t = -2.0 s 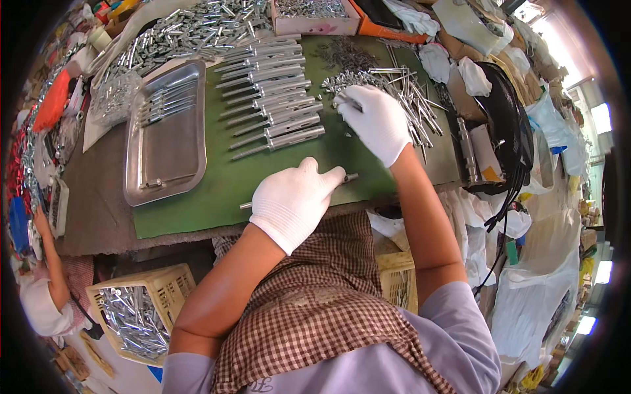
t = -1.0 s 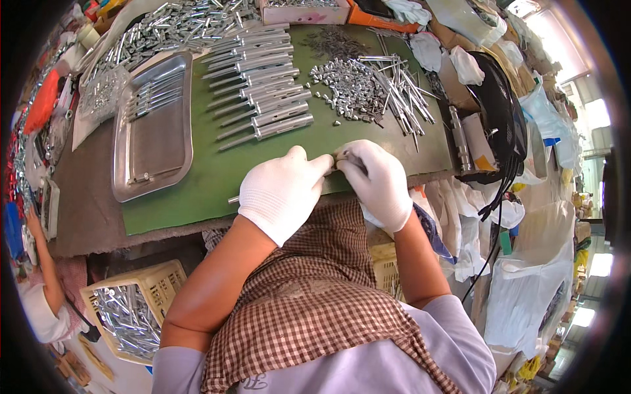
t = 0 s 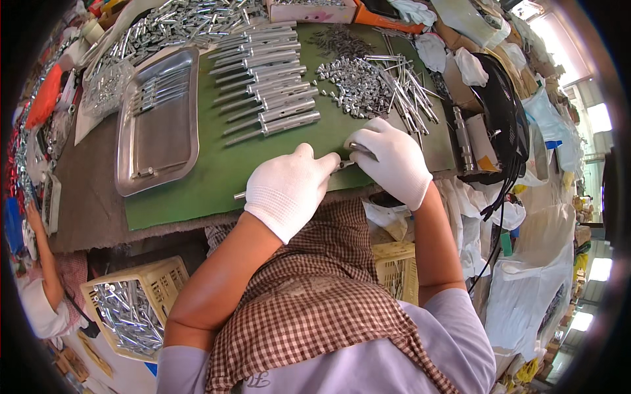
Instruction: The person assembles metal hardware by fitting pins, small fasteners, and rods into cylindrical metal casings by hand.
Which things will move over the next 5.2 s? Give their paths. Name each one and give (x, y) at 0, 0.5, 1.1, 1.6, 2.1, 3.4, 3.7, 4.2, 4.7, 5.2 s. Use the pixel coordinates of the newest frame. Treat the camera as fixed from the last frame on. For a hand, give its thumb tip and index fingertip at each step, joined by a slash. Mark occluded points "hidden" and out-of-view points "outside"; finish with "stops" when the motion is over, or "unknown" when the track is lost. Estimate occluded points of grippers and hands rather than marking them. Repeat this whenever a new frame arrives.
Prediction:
cylindrical metal casing with rod: (295, 179) (291, 183) (299, 182) (297, 184) (299, 183) (435, 293) hidden hidden hidden hidden
cylindrical metal casing with rod: (278, 126) (278, 126) (278, 126) (278, 126) (278, 126) (280, 125) (285, 145) (307, 175) (304, 171) (293, 177)
small dark metal hand tool: (363, 151) (360, 168) (377, 139) (362, 167) (379, 144) hidden hidden (359, 164) (374, 155) (362, 93)
small silver fastener: hidden (361, 137) (361, 136) (346, 166) hidden hidden hidden hidden hidden hidden
left hand: (323, 175)/(327, 166) (316, 179)/(324, 169) (327, 177)/(330, 168) (326, 178)/(332, 167) (330, 179)/(339, 163) (289, 132)/(285, 116) (287, 155)/(286, 138) (310, 183)/(318, 159) (311, 174)/(326, 160) (316, 174)/(320, 164)
right hand: (358, 153)/(357, 147) (350, 170)/(352, 161) (368, 140)/(369, 130) (354, 169)/(356, 163) (365, 150)/(359, 137) (450, 252)/(446, 257) (411, 181)/(392, 166) (347, 168)/(341, 172) (360, 153)/(358, 150) (367, 99)/(365, 87)

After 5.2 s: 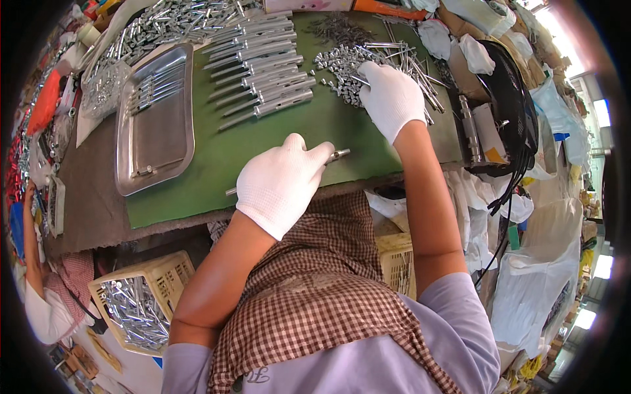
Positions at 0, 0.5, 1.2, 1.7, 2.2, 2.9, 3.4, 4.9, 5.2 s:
small dark metal hand tool: (363, 82) (355, 157) (382, 100) (366, 153) (355, 155) (348, 151) (367, 134) hidden hidden
crumpled white cloth: (476, 55) (476, 55) (476, 55) (476, 55) (476, 55) (476, 55) (476, 55) (472, 51) (397, 88)
left hand: (316, 166)/(320, 156) (317, 166)/(320, 153) (317, 168)/(320, 159) (316, 170)/(321, 157) (319, 172)/(325, 154) (310, 169)/(324, 150) (316, 171)/(326, 154) (250, 147)/(254, 114) (234, 142)/(225, 109)
right hand: (368, 87)/(366, 75) (345, 158)/(345, 147) (366, 105)/(376, 105) (352, 152)/(350, 144) (342, 160)/(353, 154) (341, 160)/(351, 148) (399, 95)/(378, 135) (474, 48)/(486, 44) (394, 101)/(389, 85)

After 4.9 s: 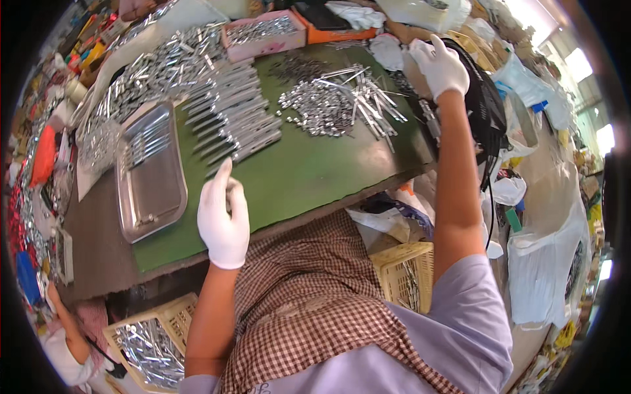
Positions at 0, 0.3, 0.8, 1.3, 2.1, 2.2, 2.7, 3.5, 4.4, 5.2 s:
cylindrical metal casing with rod: (247, 151) (247, 151) (247, 151) (247, 151) (274, 197) (273, 198) (277, 202) (274, 209) stops
small dark metal hand tool: hidden hidden hidden hidden (333, 169) (334, 171) (337, 174) (320, 102) (350, 131) (340, 163)
crumpled white cloth: (422, 54) (347, 112) (366, 169) (417, 54) stops
left hand: (235, 188)/(233, 160) (221, 186)/(209, 159) (227, 184)/(222, 158) (247, 185)/(249, 165) (289, 204)/(289, 180) (289, 206)/(288, 180) (290, 202)/(300, 185) (294, 202)/(299, 193) stops
right hand: (423, 50)/(434, 42) (350, 124)/(342, 111) (367, 179)/(366, 166) (414, 51)/(428, 51) (322, 171)/(307, 173) (322, 171)/(307, 174) (323, 178)/(323, 183) (328, 105)/(321, 101) (338, 138)/(334, 130) (334, 166)/(331, 160)

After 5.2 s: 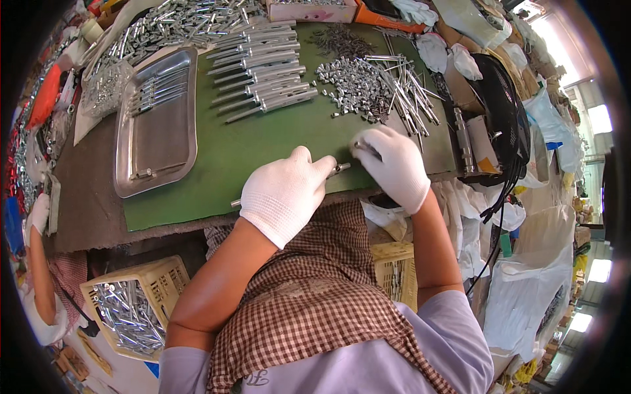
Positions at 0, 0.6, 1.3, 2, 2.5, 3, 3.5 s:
cylindrical metal casing with rod: (292, 184) (290, 184) (288, 183) (427, 249) hidden hidden hidden
cylindrical metal casing with rod: (276, 103) (276, 103) (276, 103) (271, 101) (265, 137) (275, 170) (304, 176)
small dark metal hand tool: (369, 150) (354, 165) hidden hidden (344, 118) (357, 142) (369, 166)
left hand: (316, 179)/(322, 168) (321, 179)/(327, 163) (323, 181)/(321, 170) (310, 120)/(306, 94) (274, 145)/(269, 130) (291, 175)/(289, 150) (312, 182)/(320, 164)
right hand: (362, 151)/(361, 144) (342, 171)/(349, 161) (381, 124)/(366, 164) (431, 225)/(431, 225) (334, 118)/(332, 111) (362, 128)/(357, 118) (350, 167)/(347, 169)

